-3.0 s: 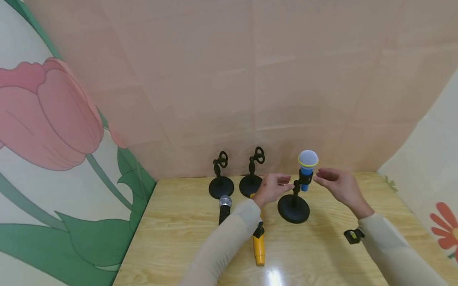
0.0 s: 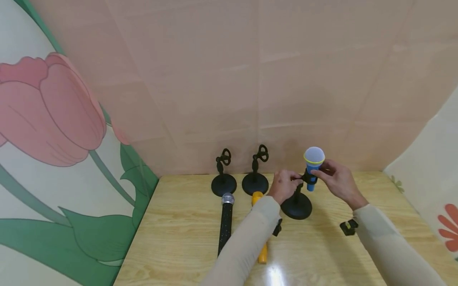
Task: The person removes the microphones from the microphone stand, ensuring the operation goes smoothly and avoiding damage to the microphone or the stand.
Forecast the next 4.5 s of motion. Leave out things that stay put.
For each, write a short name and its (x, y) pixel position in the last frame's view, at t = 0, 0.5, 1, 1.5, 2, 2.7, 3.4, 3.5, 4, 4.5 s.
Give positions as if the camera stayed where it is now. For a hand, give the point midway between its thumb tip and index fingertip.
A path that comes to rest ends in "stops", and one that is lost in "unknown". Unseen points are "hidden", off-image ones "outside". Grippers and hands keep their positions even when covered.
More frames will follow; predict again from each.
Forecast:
blue toy microphone: (313, 168) (313, 165) (316, 159) (322, 149) (329, 147) (321, 190) (308, 223) (307, 225) (302, 227) (299, 227)
black microphone stand with open clip: (298, 193) (298, 193) (298, 193) (298, 192) (298, 188) (296, 180) (297, 175) stops
left hand: (313, 180) (312, 179) (312, 180) (311, 179) (311, 175) (309, 166) (309, 162) (309, 162) (307, 165) (292, 178)
right hand: (323, 167) (323, 165) (326, 159) (331, 150) (339, 148) (332, 190) (317, 217) (316, 218) (310, 218) (307, 219)

